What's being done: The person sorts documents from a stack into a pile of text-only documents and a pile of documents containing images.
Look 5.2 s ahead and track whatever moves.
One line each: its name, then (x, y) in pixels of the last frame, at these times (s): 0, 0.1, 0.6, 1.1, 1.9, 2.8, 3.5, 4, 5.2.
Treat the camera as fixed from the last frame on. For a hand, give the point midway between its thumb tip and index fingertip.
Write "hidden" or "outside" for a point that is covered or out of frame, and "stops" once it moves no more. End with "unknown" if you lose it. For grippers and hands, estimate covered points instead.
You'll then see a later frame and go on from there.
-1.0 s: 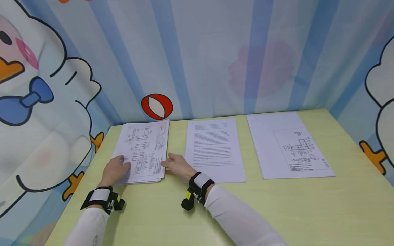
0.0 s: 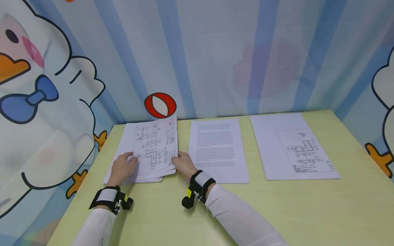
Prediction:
technical drawing sheet with red stamp: (154, 146) (154, 146) (155, 146) (160, 145) (173, 126) (215, 118) (259, 125) (286, 134) (290, 144)
left hand: (139, 153) (139, 154) (140, 152) (145, 148) (154, 138) (193, 130) (232, 137) (255, 151) (259, 154)
right hand: (173, 153) (173, 153) (175, 151) (181, 148) (200, 135) (243, 131) (284, 130) (309, 137) (308, 142)

